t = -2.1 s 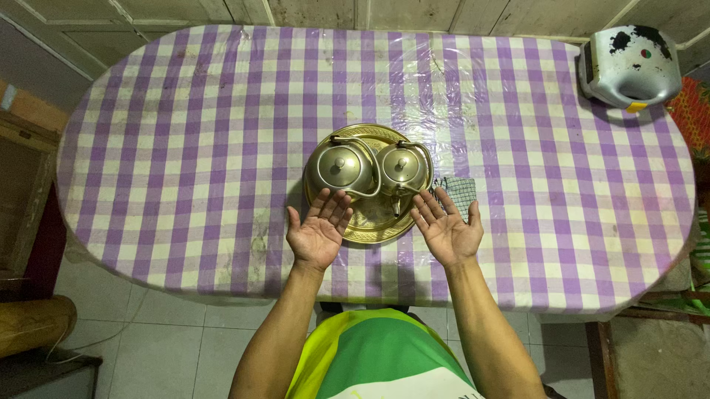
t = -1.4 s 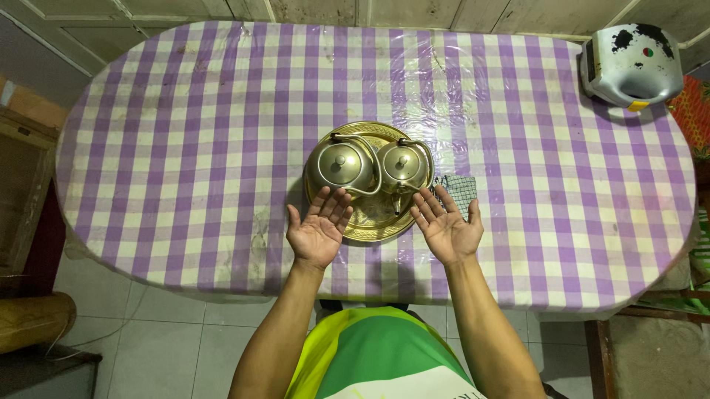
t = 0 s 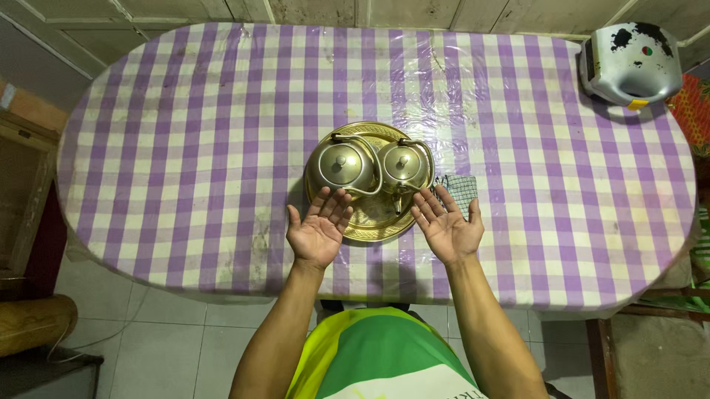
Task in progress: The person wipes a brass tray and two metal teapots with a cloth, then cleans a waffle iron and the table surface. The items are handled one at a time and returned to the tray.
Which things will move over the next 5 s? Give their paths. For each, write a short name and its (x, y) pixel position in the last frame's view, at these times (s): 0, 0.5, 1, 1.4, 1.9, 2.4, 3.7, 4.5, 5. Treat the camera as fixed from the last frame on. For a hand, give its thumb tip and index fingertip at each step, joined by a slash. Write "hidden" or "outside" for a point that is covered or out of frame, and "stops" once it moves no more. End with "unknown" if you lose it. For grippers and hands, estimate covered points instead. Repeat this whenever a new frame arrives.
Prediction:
large metal teapot: (343, 167) (343, 167) (343, 167) (343, 167) (343, 167) (346, 166) (251, 149) (231, 159) (249, 165)
left hand: (287, 202)/(327, 189) (302, 195)/(329, 189) (326, 198)/(335, 196) (340, 194)/(338, 187) (345, 196)/(337, 181) (346, 201)/(341, 186) (271, 186)/(260, 168) (249, 194)/(241, 178) (250, 195)/(242, 179)
right hand: (475, 198)/(437, 188) (468, 199)/(430, 189) (411, 208)/(406, 202) (383, 197)/(381, 188) (384, 191)/(385, 182) (387, 184)/(388, 179) (267, 146)/(271, 143) (238, 153)/(242, 151) (286, 162)/(283, 166)

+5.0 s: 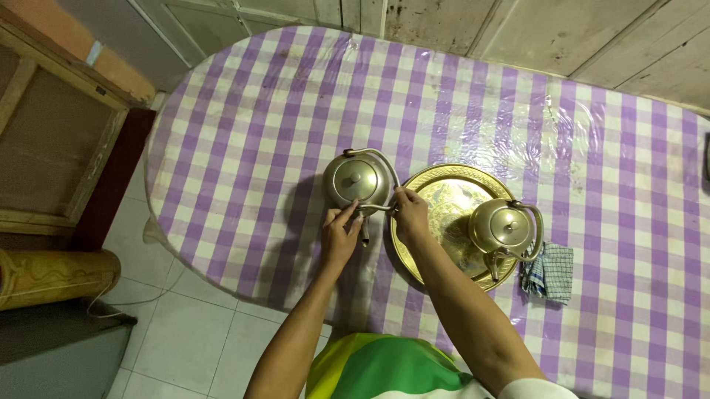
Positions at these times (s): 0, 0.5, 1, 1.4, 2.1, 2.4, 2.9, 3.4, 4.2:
small metal teapot: (501, 228) (501, 228) (501, 228) (500, 220) (509, 219) (509, 218) (560, 205) (602, 207) (587, 205)
left hand: (361, 219)/(356, 200) (370, 219)/(365, 199) (486, 257)/(489, 233) (496, 258)/(502, 230) (489, 258)/(496, 226) (487, 258)/(490, 228) (528, 251)/(535, 217) (540, 261)/(540, 232) (495, 265)/(492, 244)
right hand: (398, 188)/(392, 191) (426, 211)/(422, 205) (542, 242)/(549, 239) (542, 242)/(537, 238) (536, 230)/(540, 225) (537, 227)/(541, 222) (594, 215)/(600, 210) (634, 213)/(641, 211) (614, 229)/(609, 226)

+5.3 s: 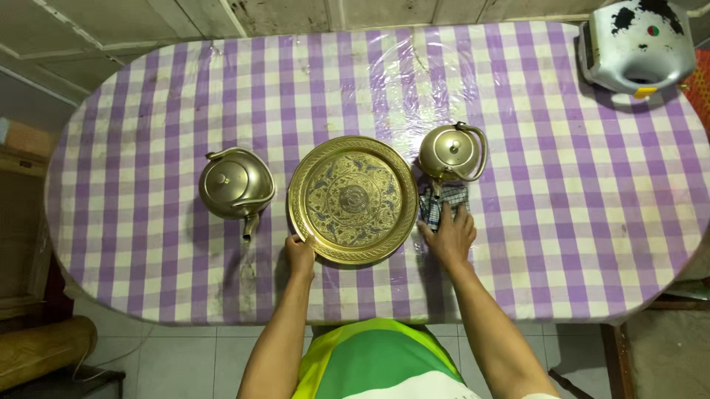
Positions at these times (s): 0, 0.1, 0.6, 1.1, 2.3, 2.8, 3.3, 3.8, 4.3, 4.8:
checkered cloth: (443, 205) (442, 205) (393, 228) (330, 241) (357, 165) (295, 198) (315, 162) (375, 203) (299, 227) (330, 245)
left hand: (313, 235)/(302, 234) (312, 236)/(303, 235) (311, 241)/(309, 239) (317, 250)/(314, 240) (310, 247)/(294, 235) (311, 246)/(303, 231) (304, 246)/(298, 234) (304, 247)/(297, 237) (304, 253)/(304, 232) (291, 239)/(301, 233)
right hand: (420, 224)/(447, 204) (426, 232)/(444, 204) (408, 254)/(407, 231) (342, 266)/(329, 247) (371, 180)/(369, 159) (308, 229)/(296, 212) (347, 204)/(318, 177) (385, 226)/(377, 206) (316, 250)/(302, 227) (354, 270)/(334, 255)

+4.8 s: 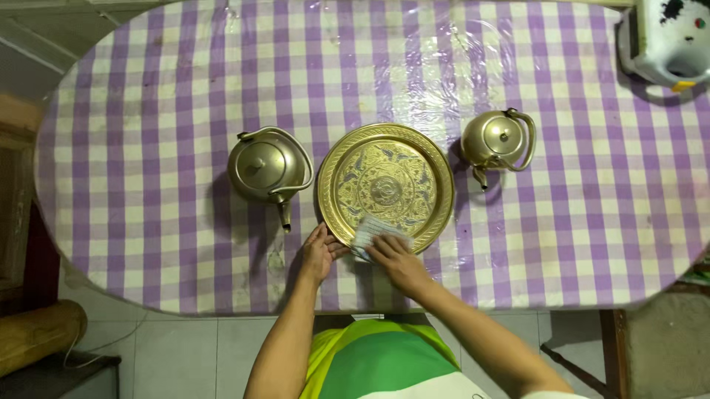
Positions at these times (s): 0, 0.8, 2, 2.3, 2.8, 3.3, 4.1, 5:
checkered cloth: (377, 238) (355, 216) (342, 143) (397, 119) (353, 157) (400, 151) (442, 205) (419, 208)
left hand: (322, 229)/(331, 222) (340, 237)/(333, 224) stops
right hand: (390, 262)/(369, 246) (351, 239)/(341, 216) (355, 157)/(342, 136) (405, 143)/(393, 115) (357, 196)/(343, 168) (396, 180)/(392, 153) (454, 234)/(449, 207) (417, 236)/(419, 205)

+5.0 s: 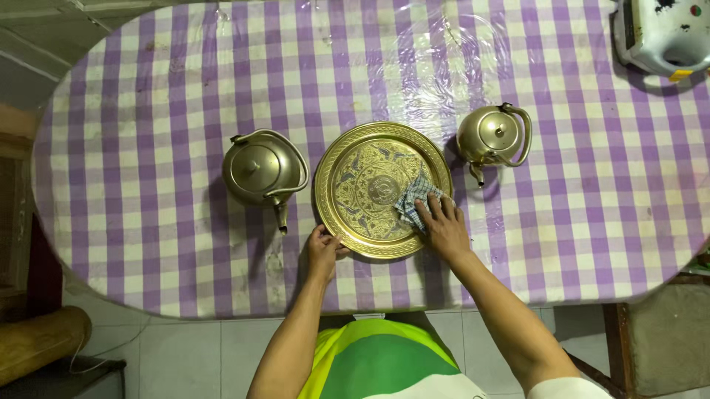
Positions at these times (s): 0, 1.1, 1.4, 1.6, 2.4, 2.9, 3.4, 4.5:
large metal teapot: (261, 170) (261, 170) (261, 170) (261, 170) (261, 170) (261, 170) (261, 177) (261, 198)
checkered cloth: (418, 202) (375, 151) (356, 229) (392, 178) (413, 207) (350, 223) (331, 209) (282, 156)
left hand: (339, 235)/(328, 224) (331, 236)/(329, 227) (332, 235)/(326, 223) (332, 235)/(332, 227) (306, 241)/(304, 233) (286, 201)/(286, 184) (291, 205)/(293, 205) (290, 234)/(288, 223)
right hand: (417, 230)/(418, 198) (380, 162)/(378, 143) (369, 241)/(351, 230) (414, 188)/(398, 172) (418, 217)/(419, 197) (351, 228)/(352, 217) (330, 217)/(332, 205) (290, 152)/(285, 146)

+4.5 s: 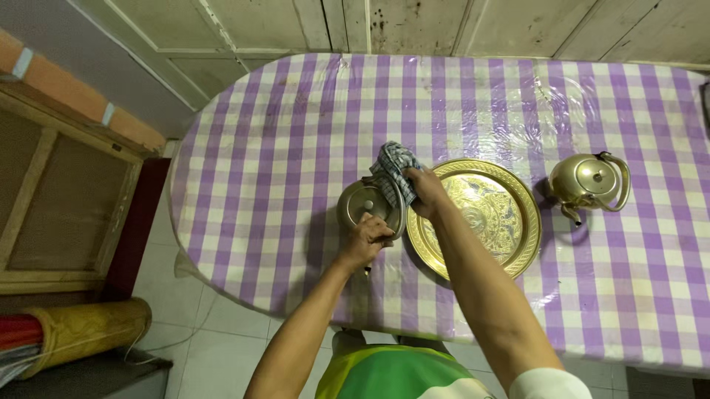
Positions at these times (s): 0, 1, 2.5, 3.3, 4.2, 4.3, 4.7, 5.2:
large metal teapot: (368, 207) (373, 205) (378, 211) (379, 206) (369, 209) (364, 208) (352, 204) (345, 206)
checkered cloth: (395, 173) (406, 209) (395, 187) (394, 216) (399, 221) (397, 212) (388, 197) (366, 200)
left hand: (392, 244)/(392, 233) (404, 238)/(386, 211) (362, 226)/(354, 202) (361, 224)/(359, 219) (363, 228)/(364, 221) (355, 225)/(360, 225) (328, 218)/(336, 219) (321, 227)/(329, 217)
right hand: (404, 170)/(398, 165) (403, 221)/(405, 209) (405, 200)/(402, 179) (401, 234)/(400, 209) (405, 241)/(410, 216) (403, 229)/(407, 204) (394, 210)/(394, 189) (383, 219)/(376, 191)

